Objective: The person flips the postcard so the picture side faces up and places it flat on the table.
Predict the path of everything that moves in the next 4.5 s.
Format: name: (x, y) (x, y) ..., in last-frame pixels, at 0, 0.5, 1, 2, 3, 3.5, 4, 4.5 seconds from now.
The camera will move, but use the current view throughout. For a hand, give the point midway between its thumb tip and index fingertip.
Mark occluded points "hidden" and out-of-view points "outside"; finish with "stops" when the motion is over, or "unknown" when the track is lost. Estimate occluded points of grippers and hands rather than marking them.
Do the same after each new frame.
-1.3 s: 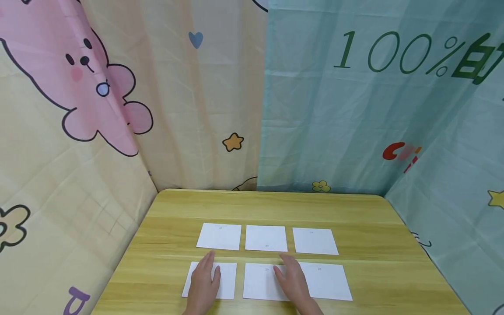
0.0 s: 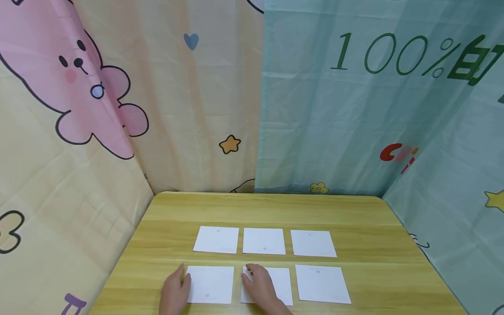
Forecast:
right hand: (241, 273) (234, 273) stops

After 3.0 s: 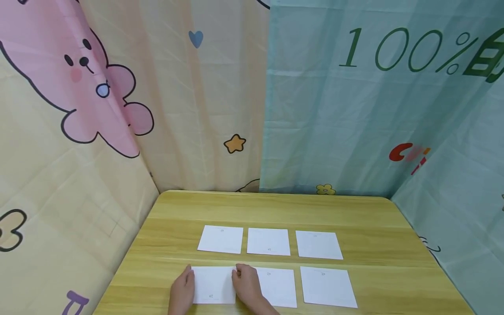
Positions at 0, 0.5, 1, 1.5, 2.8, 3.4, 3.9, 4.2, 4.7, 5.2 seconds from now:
left hand: (186, 270) (184, 272) (187, 278) (187, 280) (182, 276) (182, 280) (181, 279) (181, 281) (180, 282) (182, 285)

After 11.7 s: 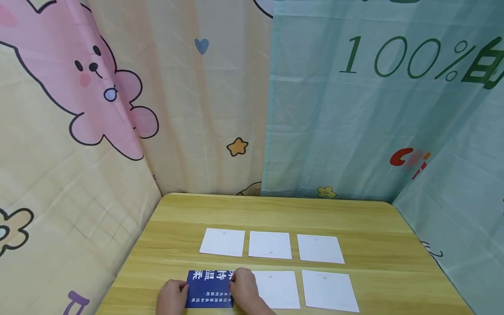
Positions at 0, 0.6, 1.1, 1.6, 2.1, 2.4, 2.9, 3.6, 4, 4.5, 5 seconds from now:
left hand: (184, 291) (198, 287) (228, 285) (239, 287) (243, 286) (243, 286) (244, 284) stops
right hand: (228, 285) (235, 283) (248, 287) (270, 287) (294, 284) (296, 285) (294, 284) stops

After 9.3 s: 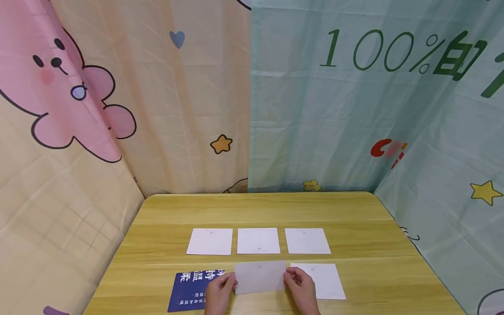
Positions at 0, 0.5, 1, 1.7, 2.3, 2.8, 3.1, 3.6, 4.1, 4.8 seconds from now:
blue and white postcard with four central characters: (260, 277) (261, 280) (261, 283) (262, 288) (262, 291) (262, 288) stops
left hand: (234, 279) (233, 282) (233, 285) (234, 287) (235, 289) (237, 289) stops
right hand: (282, 275) (286, 276) (286, 281) (286, 284) (285, 286) (283, 286) (282, 284) (280, 283) stops

